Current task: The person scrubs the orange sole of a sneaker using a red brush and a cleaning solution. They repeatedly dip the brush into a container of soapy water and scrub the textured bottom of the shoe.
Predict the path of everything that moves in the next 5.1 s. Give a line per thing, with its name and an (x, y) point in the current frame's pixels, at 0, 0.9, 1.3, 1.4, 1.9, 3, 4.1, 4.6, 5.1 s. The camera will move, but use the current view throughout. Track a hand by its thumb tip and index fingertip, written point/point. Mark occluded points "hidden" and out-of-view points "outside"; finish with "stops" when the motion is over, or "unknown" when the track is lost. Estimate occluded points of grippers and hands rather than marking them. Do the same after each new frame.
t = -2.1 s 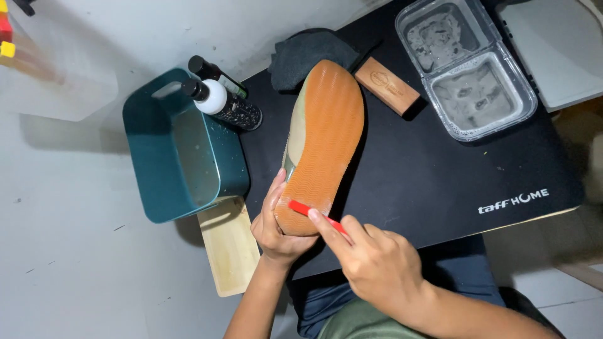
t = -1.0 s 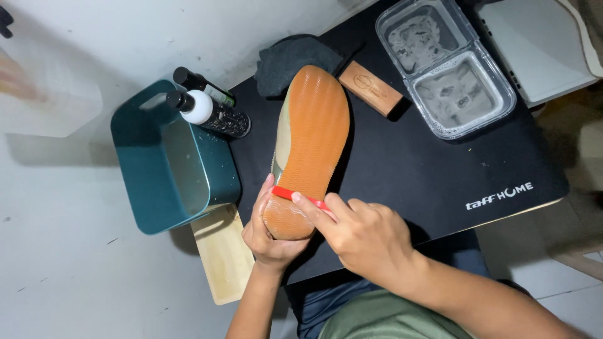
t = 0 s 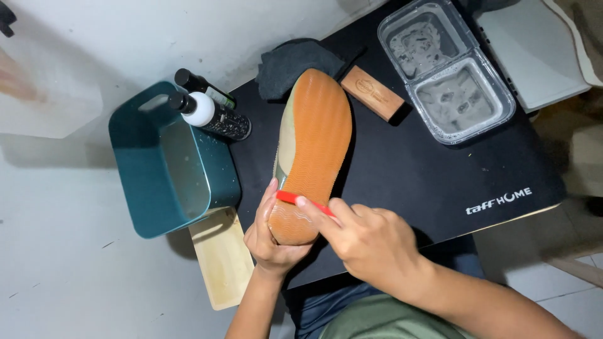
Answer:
small red brush: (309, 204) (350, 217) (346, 206) (354, 210) (350, 203) (341, 191) (317, 169) (322, 168) (325, 164)
left hand: (313, 215)/(270, 198) (318, 214)/(271, 195) (318, 215)/(271, 196) (319, 216)/(273, 196) (318, 214)/(271, 196) (319, 220)/(278, 198) (320, 220)/(279, 199) (320, 223)/(275, 199) (322, 232)/(278, 199)
right hand: (348, 222)/(304, 199) (379, 227)/(337, 205) (374, 221)/(335, 200) (379, 221)/(341, 202) (378, 214)/(338, 196) (372, 211)/(333, 189) (350, 181)/(313, 169) (357, 180)/(315, 164) (353, 175)/(318, 161)

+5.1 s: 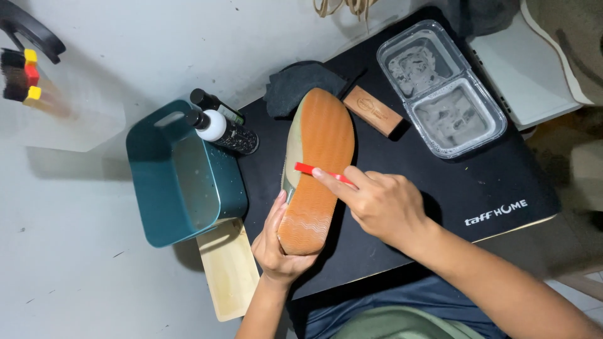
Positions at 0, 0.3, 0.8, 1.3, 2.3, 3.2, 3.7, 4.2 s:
small red brush: (326, 175) (360, 186) (360, 186) (363, 184) (343, 224) (318, 233) (313, 234) (308, 235)
left hand: (324, 240)/(282, 209) (322, 228)/(278, 207) (324, 230)/(277, 207) (325, 230)/(279, 207) (317, 226)/(282, 208) (319, 232)/(284, 210) (317, 236)/(285, 211) (315, 237)/(289, 209)
right hand: (353, 185)/(319, 172) (388, 203)/(348, 182) (388, 205)/(351, 181) (391, 203)/(352, 179) (380, 244)/(332, 218) (354, 248)/(311, 228) (345, 247)/(306, 230) (342, 246)/(302, 229)

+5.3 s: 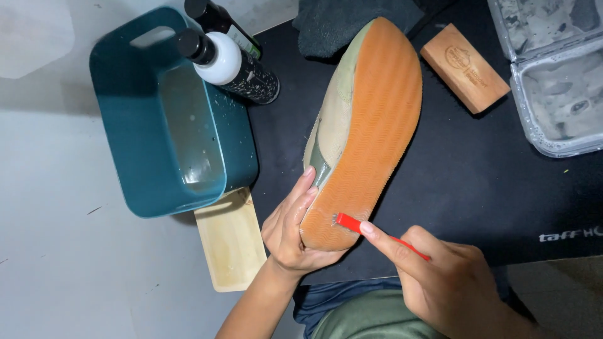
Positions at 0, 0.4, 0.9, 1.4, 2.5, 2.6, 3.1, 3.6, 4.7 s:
sneaker with orange sole: (361, 134) (359, 139) (366, 149) (371, 157) (365, 149) (363, 146) (367, 148) (369, 148) (349, 147)
small red brush: (381, 237) (372, 234) (385, 249) (388, 251) (423, 225) (411, 216) (409, 213) (402, 202) (414, 199)
left hand: (361, 222)/(311, 192) (372, 234)/(308, 206) (368, 242)/(345, 225) (376, 244)/(324, 220) (356, 233)/(309, 205) (356, 233)/(310, 206) (361, 234)/(313, 208) (361, 234)/(314, 209) (349, 221)/(289, 198)
right hand: (410, 245)/(367, 226) (398, 240)/(363, 222) (401, 260)/(370, 232) (416, 257)/(381, 240) (467, 236)/(413, 216) (451, 223)/(401, 207) (446, 224)/(398, 204) (436, 218)/(394, 194) (445, 210)/(410, 189)

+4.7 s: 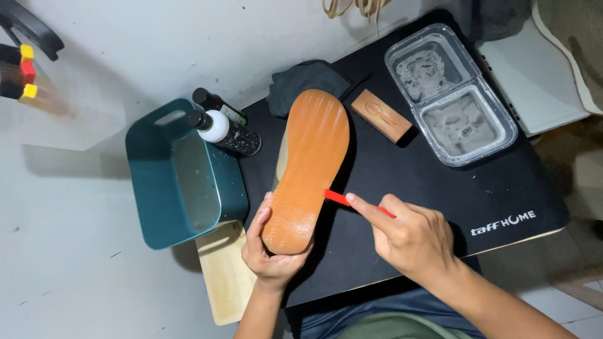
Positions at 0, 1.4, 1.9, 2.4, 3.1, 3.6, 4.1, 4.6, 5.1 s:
sneaker with orange sole: (305, 170) (320, 174) (320, 174) (320, 176) (317, 175) (313, 175) stops
small red brush: (360, 204) (346, 194) (344, 188) (346, 189) (373, 197) (365, 199) (359, 217) (354, 227) (378, 198)
left hand: (315, 227)/(265, 210) (322, 237)/(286, 219) (324, 241)/(287, 219) (326, 244)/(288, 219) (322, 237)/(283, 217) stops
right hand: (387, 212)/(353, 196) (379, 209)/(342, 190) (376, 206)/(340, 183) (381, 202)/(344, 183) (405, 216)/(367, 192) (394, 216)/(356, 193) (392, 228)/(350, 212) (388, 234)/(345, 220) (393, 200)/(372, 190)

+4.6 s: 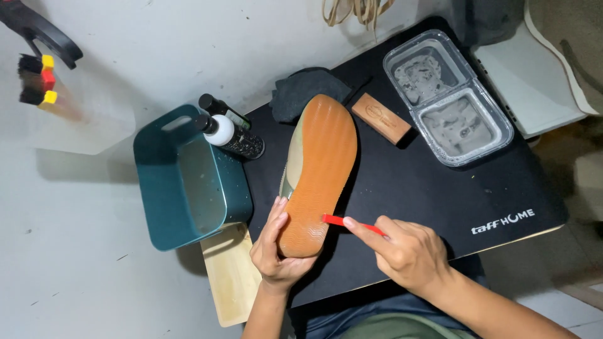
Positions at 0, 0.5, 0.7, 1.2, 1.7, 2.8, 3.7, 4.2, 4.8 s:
sneaker with orange sole: (318, 174) (318, 171) (317, 165) (317, 159) (317, 164) (323, 241) (325, 234) (322, 226) (323, 224)
small red brush: (356, 226) (380, 197) (376, 193) (392, 212) (364, 224) (486, 141) (411, 218) (387, 217) (378, 226)
left hand: (324, 231)/(283, 214) (324, 233)/(284, 213) (322, 231)/(287, 210) (316, 224)/(287, 209) (318, 225)/(290, 215) (305, 300)/(280, 280) (333, 279)/(291, 248) (334, 265)/(323, 215) (332, 260)/(318, 210)
right hand: (390, 233)/(347, 219) (394, 200)/(374, 190) (386, 192)/(369, 186) (389, 215)/(395, 230) (389, 238)/(354, 214) (506, 153)/(484, 139) (415, 215)/(434, 231) (406, 228)/(379, 207) (413, 241)/(376, 220)

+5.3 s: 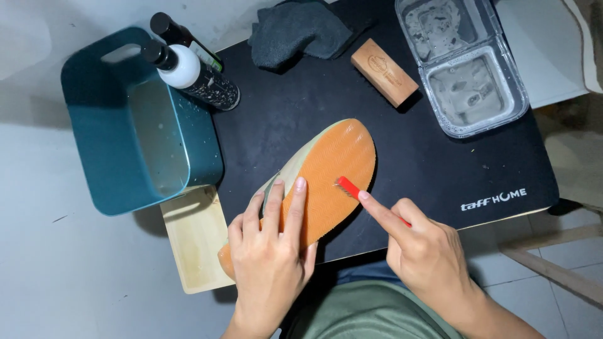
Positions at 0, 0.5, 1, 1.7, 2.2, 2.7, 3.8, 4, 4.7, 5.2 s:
small red brush: (371, 202) (358, 190) (359, 188) (382, 217) (375, 207) (364, 204) (339, 224) (353, 244) (326, 224) (332, 211)
left hand: (310, 239)/(300, 182) (304, 237)/(302, 183) (303, 237)/(301, 183) (312, 242)/(302, 184) (312, 242)/(301, 184) (312, 242)/(299, 184) (325, 238)/(279, 195) (325, 237)/(281, 199) (322, 233)/(278, 197) (320, 234)/(280, 198)
right hand: (410, 225)/(367, 196) (394, 215)/(354, 185) (394, 213)/(354, 184) (407, 248)/(373, 206) (403, 240)/(368, 198) (396, 235)/(359, 194) (373, 259)/(335, 220) (379, 274)/(347, 233) (355, 247)/(322, 218) (361, 241)/(325, 205)

